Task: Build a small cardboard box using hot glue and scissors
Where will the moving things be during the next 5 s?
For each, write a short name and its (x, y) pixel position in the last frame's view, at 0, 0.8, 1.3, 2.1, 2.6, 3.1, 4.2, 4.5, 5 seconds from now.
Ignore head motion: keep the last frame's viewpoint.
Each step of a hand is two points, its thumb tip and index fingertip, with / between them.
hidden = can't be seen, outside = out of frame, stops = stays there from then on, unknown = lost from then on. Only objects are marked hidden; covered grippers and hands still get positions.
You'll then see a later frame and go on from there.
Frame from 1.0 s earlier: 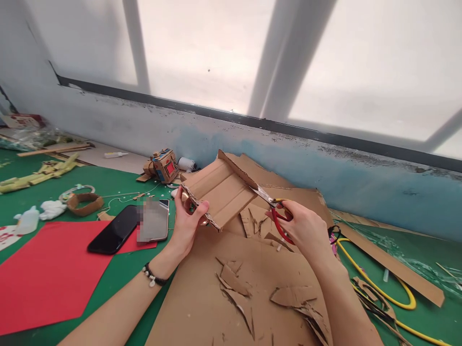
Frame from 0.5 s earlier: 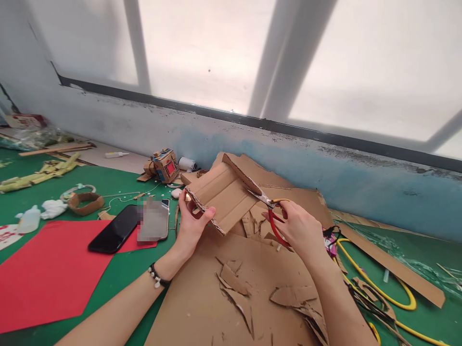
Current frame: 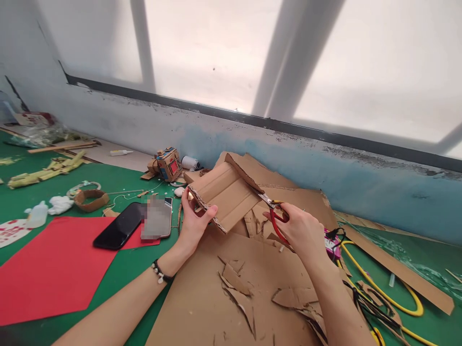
partly built cardboard box: (225, 193) (228, 194) (232, 195) (233, 197) (235, 199) (234, 199) (236, 202) (236, 202) (216, 187)
red and yellow handled scissors: (273, 208) (275, 204) (276, 207) (276, 208) (279, 211) (277, 211) (284, 207) (288, 206) (304, 195)
left hand: (217, 203)/(193, 185) (222, 209)/(191, 183) (220, 206)/(196, 182) (218, 206)/(197, 184) (219, 208)/(202, 184) (219, 207)/(201, 184) (226, 218)/(196, 187) (226, 218)/(192, 185) (208, 196)/(181, 182)
right hand: (267, 212)/(279, 216) (272, 209)/(281, 207) (270, 210)/(284, 218) (272, 212)/(286, 221) (282, 221)/(289, 224) (282, 221)/(288, 225) (289, 217)/(289, 212) (293, 217)/(292, 207) (298, 199)/(294, 196)

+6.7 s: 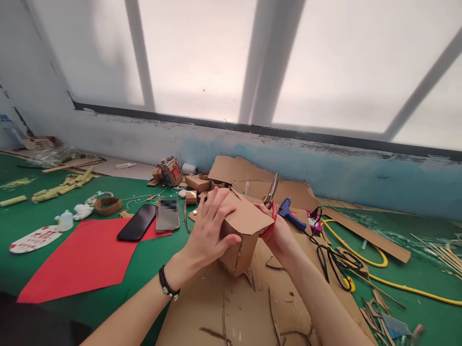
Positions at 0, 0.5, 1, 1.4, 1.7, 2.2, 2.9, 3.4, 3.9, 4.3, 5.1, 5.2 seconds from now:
partly built cardboard box: (243, 229) (239, 214) (238, 212) (239, 213) (238, 213) (243, 215) (242, 217) (243, 219) (245, 222) (247, 225) (231, 220) (225, 218)
red and yellow handled scissors: (271, 204) (275, 241) (277, 236) (275, 233) (277, 233) (282, 224) (285, 232) (285, 232) (288, 230) (288, 230) (285, 220) (277, 222)
left hand: (243, 235)/(240, 211) (255, 215)/(237, 202) (265, 213)/(245, 204) (264, 214)/(245, 205) (264, 214)/(246, 205) (264, 213)/(252, 197) (267, 228)/(258, 203) (268, 236)/(260, 206) (270, 244)/(264, 211) (268, 250)/(265, 215) (229, 241)/(252, 211) (219, 237)/(244, 205)
right hand: (260, 205)/(252, 208) (272, 236)/(261, 245) (268, 231)/(265, 245) (266, 227)/(266, 245) (267, 228)/(267, 246) (271, 221)/(276, 242) (272, 231)/(278, 249) (272, 235)/(281, 249) (277, 233)/(285, 249) (278, 237)/(290, 248) (275, 222)/(276, 238) (271, 223)/(272, 236)

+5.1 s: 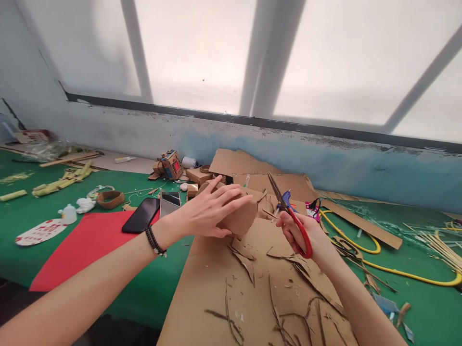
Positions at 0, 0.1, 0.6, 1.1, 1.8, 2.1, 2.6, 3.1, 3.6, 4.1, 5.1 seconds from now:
partly built cardboard box: (233, 210) (228, 209) (233, 206) (236, 205) (229, 205) (229, 205) (231, 207) (228, 208) (226, 208) (222, 209) (212, 198)
red and yellow handled scissors: (286, 210) (278, 213) (256, 233) (265, 228) (272, 231) (272, 229) (272, 229) (269, 229) (265, 227) (263, 227) (286, 219)
left hand: (231, 231)/(255, 202) (222, 227)/(247, 196) (220, 224)/(224, 190) (231, 220)/(239, 185) (218, 193)/(215, 184) (220, 192)/(218, 189) (221, 193)/(219, 189) (220, 194)/(220, 189) (220, 194)/(219, 190) (219, 196)/(216, 193) (206, 228)/(196, 221)
right hand: (276, 212)/(277, 227) (272, 213)/(273, 226) (248, 243)/(259, 239) (259, 236)/(273, 239) (262, 237)/(268, 244) (261, 232)/(271, 243) (261, 232)/(267, 238) (258, 232)/(263, 239) (254, 232)/(265, 243) (252, 233)/(271, 244) (281, 226)/(287, 226)

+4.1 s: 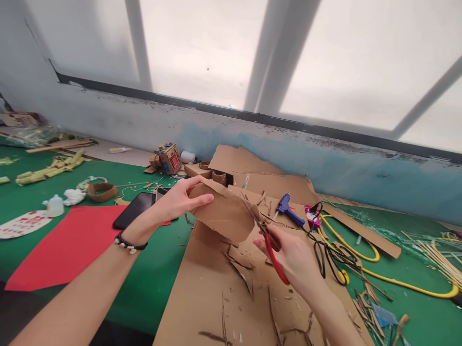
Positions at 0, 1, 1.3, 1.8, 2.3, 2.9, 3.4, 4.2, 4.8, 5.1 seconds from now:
partly built cardboard box: (222, 210) (212, 197) (209, 195) (217, 198) (221, 197) (223, 201) (225, 203) (227, 209) (229, 226) (236, 227)
red and yellow handled scissors: (264, 231) (288, 223) (293, 232) (273, 239) (271, 239) (268, 242) (265, 244) (261, 245) (259, 249) (269, 245)
left hand: (220, 196)/(216, 193) (203, 230)/(193, 223) (203, 233)/(188, 225) (207, 230)/(192, 216) (213, 228)/(198, 214) (215, 229)/(204, 214) (216, 231)/(205, 215) (221, 234)/(214, 213) (225, 230)/(224, 197) (231, 212)/(231, 190)
right hand: (252, 237)/(271, 249) (283, 230)/(289, 230) (277, 241)/(289, 226) (274, 238)/(280, 233) (264, 245)/(280, 236) (266, 244)/(279, 242) (261, 248)/(277, 246) (258, 250)/(272, 244) (246, 268)/(266, 256) (258, 257)/(278, 257)

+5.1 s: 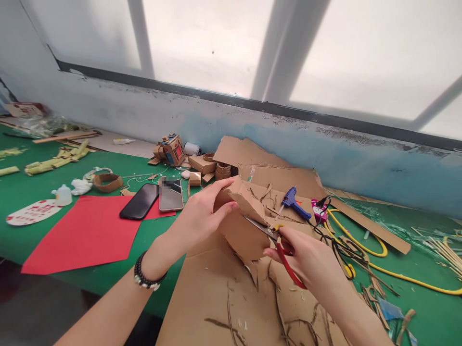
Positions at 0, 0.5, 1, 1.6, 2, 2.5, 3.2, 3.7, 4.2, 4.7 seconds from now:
partly built cardboard box: (242, 219) (253, 219) (253, 215) (236, 213) (225, 173) (236, 177) (242, 130) (243, 136) (248, 130) (250, 132)
red and yellow handled scissors: (275, 237) (285, 236) (288, 230) (294, 236) (286, 223) (276, 196) (282, 169) (276, 173) (279, 174) (278, 178)
left hand: (237, 203)/(237, 181) (247, 184)/(250, 181) (248, 180)/(250, 180) (225, 178)/(221, 184) (202, 179)/(192, 170) (230, 188)/(216, 179) (229, 122)/(221, 125) (230, 128)/(224, 129) (236, 124)/(227, 122) (237, 125)/(228, 122)
right hand: (264, 249)/(283, 249) (270, 246)/(284, 247) (280, 238)/(296, 242) (287, 240)/(295, 247) (278, 228)/(272, 225) (262, 200)/(263, 193) (286, 166)/(290, 153) (283, 167)/(283, 165) (286, 165)/(287, 167) (284, 168)/(292, 177)

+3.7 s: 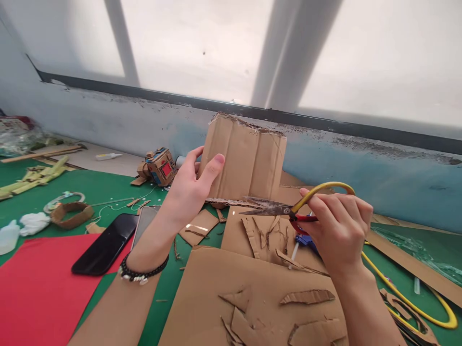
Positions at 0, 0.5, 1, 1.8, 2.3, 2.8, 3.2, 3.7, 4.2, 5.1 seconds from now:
partly built cardboard box: (242, 161) (249, 156) (252, 160) (255, 160) (256, 162) (260, 165) (256, 166) (256, 166) (258, 167) (261, 171)
red and yellow handled scissors: (289, 210) (295, 214) (295, 219) (293, 218) (291, 221) (293, 222) (288, 222) (294, 223) (291, 222) (286, 222)
left hand: (222, 153)/(216, 150) (228, 151)/(218, 143) (230, 153)/(220, 143) (237, 156)/(223, 144) (234, 156)/(221, 143) (239, 157)/(223, 143) (235, 156)/(221, 143) (236, 154)/(221, 143) (238, 159)/(222, 144) (244, 164)/(226, 147)
right hand: (299, 202)/(300, 200) (305, 201)/(308, 206) (303, 205)/(317, 221) (304, 204)/(314, 219) (301, 207)/(317, 227) (301, 204)/(316, 224) (295, 205)/(307, 217) (302, 201)/(317, 218) (304, 206)/(316, 229) (295, 203)/(304, 220)

